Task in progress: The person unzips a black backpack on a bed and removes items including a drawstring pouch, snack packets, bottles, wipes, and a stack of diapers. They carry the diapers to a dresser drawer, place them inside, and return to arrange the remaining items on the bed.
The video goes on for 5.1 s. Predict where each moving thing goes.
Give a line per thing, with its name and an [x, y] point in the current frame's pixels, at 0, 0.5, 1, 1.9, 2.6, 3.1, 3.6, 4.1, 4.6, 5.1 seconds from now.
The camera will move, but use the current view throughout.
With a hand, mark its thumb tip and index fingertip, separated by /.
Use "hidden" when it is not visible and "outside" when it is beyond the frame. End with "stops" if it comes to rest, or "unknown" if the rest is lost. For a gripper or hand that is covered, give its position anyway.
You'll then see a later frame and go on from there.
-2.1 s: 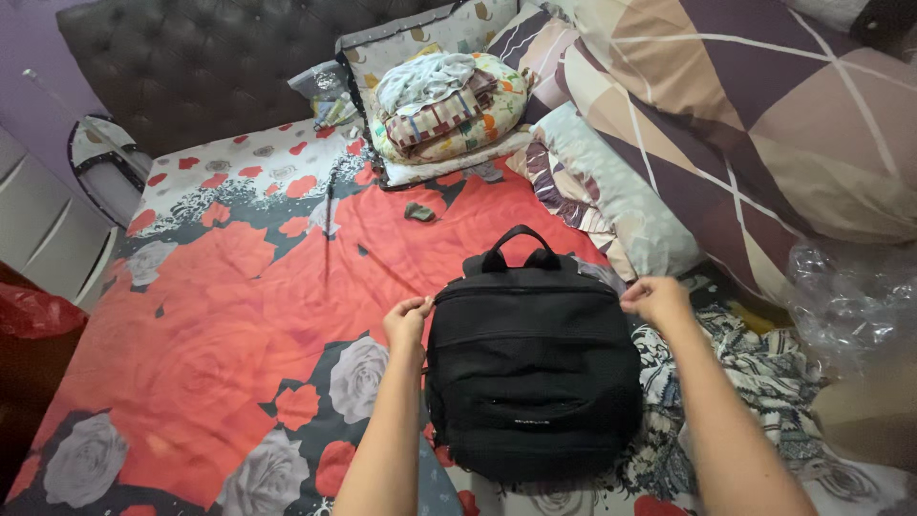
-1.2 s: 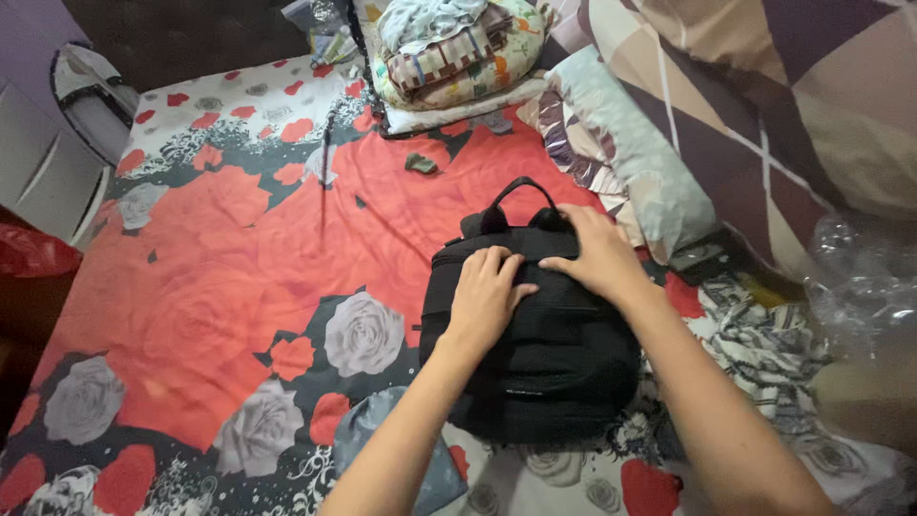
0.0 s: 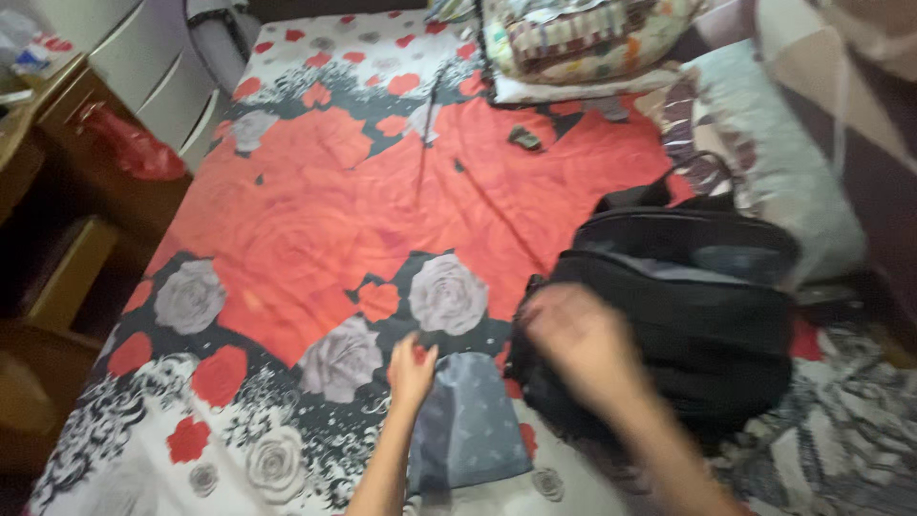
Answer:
black backpack: [662, 327] [662, 327] [662, 327] [631, 342] [624, 342] [617, 346] [617, 351] [624, 353] [634, 358] [627, 356]
gray-blue drawstring pouch: [467, 423] [441, 413] [544, 188] [682, 238] [625, 291] hidden hidden hidden hidden hidden
left hand: [441, 340]/[416, 322] [437, 410]/[406, 390] [536, 273]/[551, 232] [584, 216]/[582, 207] [578, 244]/[580, 233] [552, 287]/[557, 279] [533, 282]/[529, 277] [575, 239]/[559, 246] [619, 250]/[615, 263] [617, 241]/[613, 243]
right hand: [547, 330]/[545, 323] [446, 386]/[464, 389] [607, 191]/[594, 191] [724, 250]/[699, 200] [626, 269]/[634, 254] [730, 304]/[720, 291] [708, 326]/[715, 332] [724, 261]/[718, 286] [669, 248]/[658, 269] [662, 250]/[650, 266]

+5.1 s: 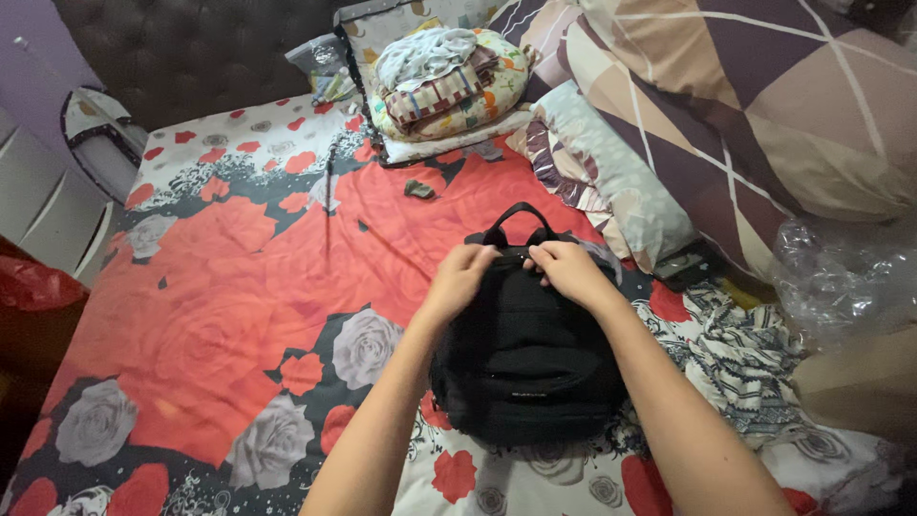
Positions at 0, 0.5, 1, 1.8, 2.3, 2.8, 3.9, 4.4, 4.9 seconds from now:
left hand: [492, 249]/[492, 251] [442, 339]/[442, 323] [472, 353]/[454, 343] [464, 308]/[452, 312] [452, 410]/[445, 394] [440, 406]/[430, 397] [486, 500]/[489, 483] [512, 452]/[492, 398] [525, 481]/[501, 399]
right hand: [528, 247]/[526, 263] [460, 356]/[463, 337] [495, 364]/[500, 360] [516, 328]/[518, 322] [446, 430]/[433, 411] [441, 415]/[440, 410] [597, 408]/[596, 406] [541, 408]/[552, 416] [543, 420]/[554, 421]

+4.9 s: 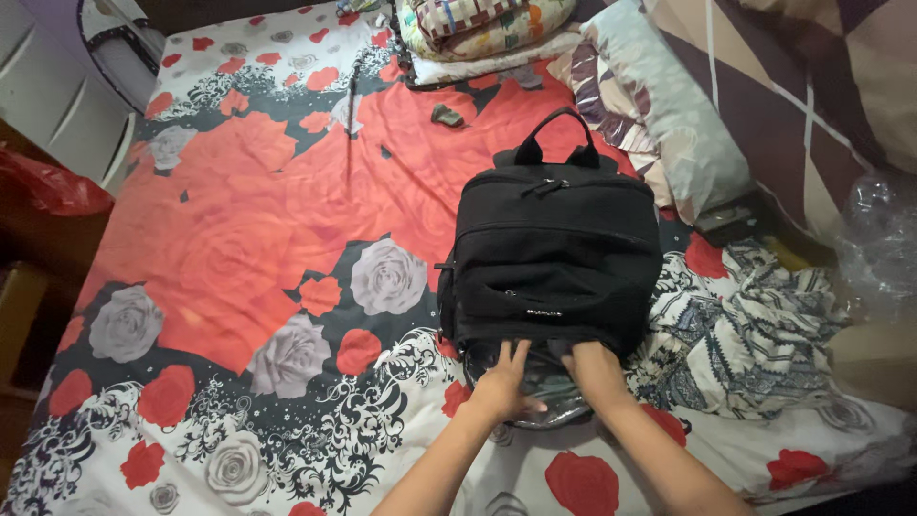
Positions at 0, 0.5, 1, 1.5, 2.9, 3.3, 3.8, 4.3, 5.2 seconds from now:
black backpack: [553, 275] [561, 280] [567, 276] [567, 276] [567, 276] [570, 284] [553, 292] [558, 272] [558, 272]
clear baby bottle: hidden [568, 358] [428, 350] [386, 379] [377, 383] [368, 391] stops
small water bottle with orange cap: hidden hidden [520, 393] [525, 375] [404, 381] stops
zip bag of pale yellow powder: hidden hidden hidden hidden hidden hidden hidden [476, 353] [326, 401]
left hand: [541, 416]/[523, 337] [548, 392]/[536, 336] [456, 364]/[424, 342] [405, 375]/[376, 374] [392, 390]/[353, 378] [514, 390]/[517, 393] [534, 401]/[530, 382] [473, 370]/[475, 362] [318, 412]/[293, 394]
right hand: [564, 360]/[575, 363] [567, 369]/[582, 351] [522, 381]/[531, 373] [521, 384]/[541, 367] [384, 340]/[393, 325] [564, 395]/[561, 395] [560, 391]/[558, 386] [491, 326]/[494, 320] [354, 401]/[353, 395]

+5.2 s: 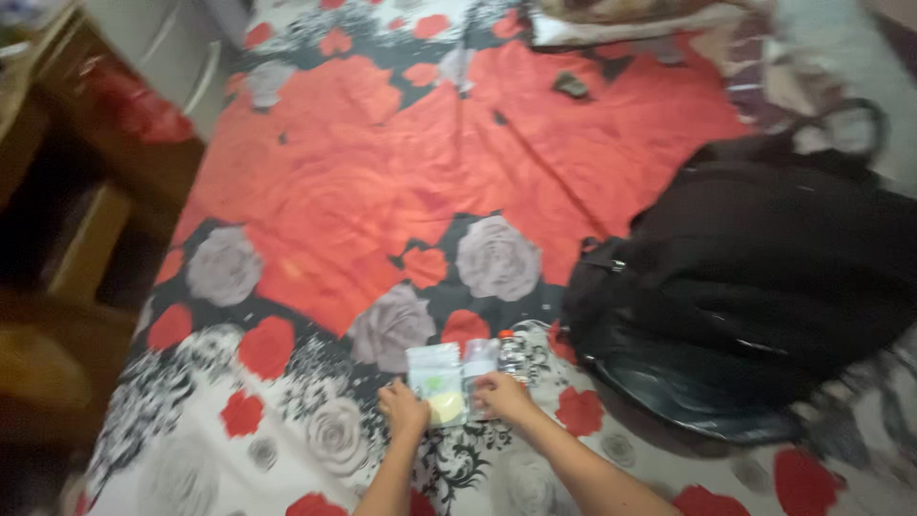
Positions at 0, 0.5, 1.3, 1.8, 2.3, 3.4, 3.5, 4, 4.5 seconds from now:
black backpack: [752, 294] [745, 309] [686, 290] [706, 285] [723, 289] [694, 304] [694, 302] [687, 299] [652, 289]
left hand: [423, 391]/[397, 369] [758, 471]/[750, 435] [783, 425]/[797, 412] [781, 398]/[793, 388] [769, 380]/[762, 374] [578, 332]/[563, 327] [572, 314]/[558, 310] [629, 420]/[613, 413] [703, 458]/[703, 428]
right hand: [466, 389]/[462, 381] [875, 383]/[837, 397] [756, 405]/[756, 417] [770, 380]/[764, 388] [770, 389]/[784, 369] [750, 393]/[758, 383] [730, 394]/[741, 384] [765, 449]/[775, 436] [697, 435]/[696, 435]

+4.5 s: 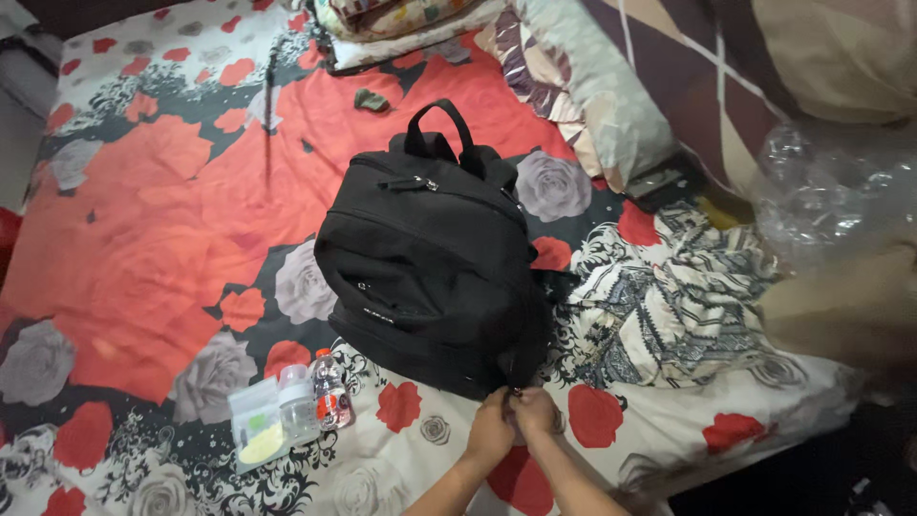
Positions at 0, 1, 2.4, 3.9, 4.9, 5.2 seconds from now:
orange, green and white tissue pack: hidden [505, 355] [562, 354] [422, 421] [369, 414] [369, 414]
yellow and blue wipes pack: hidden hidden [524, 335] [524, 335] [546, 343] [556, 319]
left hand: [508, 409]/[508, 381] [517, 355]/[503, 347] [533, 369]/[531, 352] [390, 408]/[393, 407] [540, 363]/[530, 336] [546, 352]/[535, 324]
right hand: [506, 389]/[508, 389] [514, 337]/[525, 342] [570, 339]/[560, 323] [538, 337]/[532, 321] [563, 321]/[553, 316] [579, 299]/[569, 291]

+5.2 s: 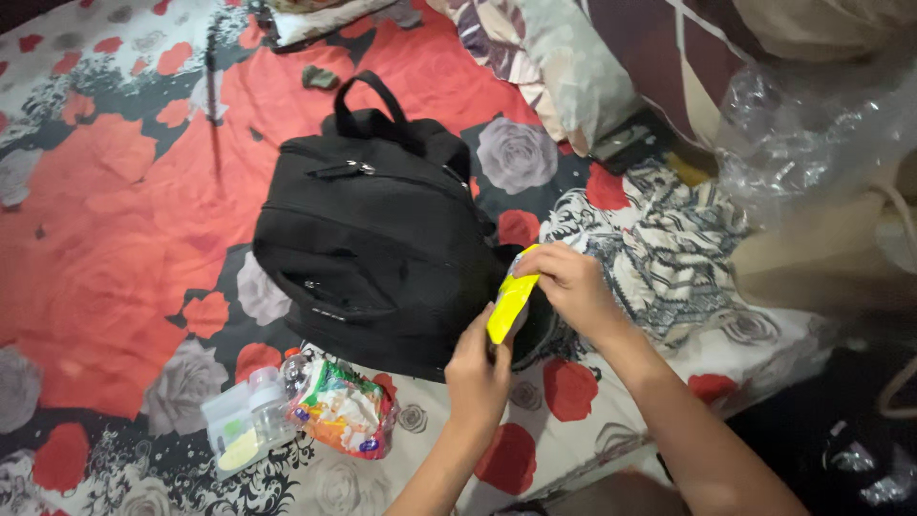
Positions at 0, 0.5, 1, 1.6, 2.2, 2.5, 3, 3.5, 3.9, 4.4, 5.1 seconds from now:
orange, green and white tissue pack: [344, 409] [344, 409] [344, 409] [331, 419] [272, 334] [246, 300] [222, 302] [246, 311] stops
yellow and blue wipes pack: [512, 298] [289, 388] [281, 405] [212, 411] [225, 333] [217, 332] [208, 339] stops
left hand: [503, 333]/[489, 306] [243, 387]/[259, 380] [264, 395]/[230, 394] [183, 396]/[172, 386] [239, 351]/[205, 336] [213, 335]/[200, 329] [228, 330]/[222, 320] [452, 294]/[439, 269] [538, 300]/[522, 267] [508, 303]/[498, 268] [507, 291]/[500, 263]
right hand: [533, 275]/[522, 268] [280, 381]/[259, 331] [284, 407]/[275, 360] [301, 387]/[276, 354] [279, 304]/[278, 296] [230, 336]/[240, 310] [258, 347]/[249, 317] [480, 239]/[468, 227] [519, 258]/[509, 250] [494, 272]/[490, 266] [499, 267]/[503, 268]

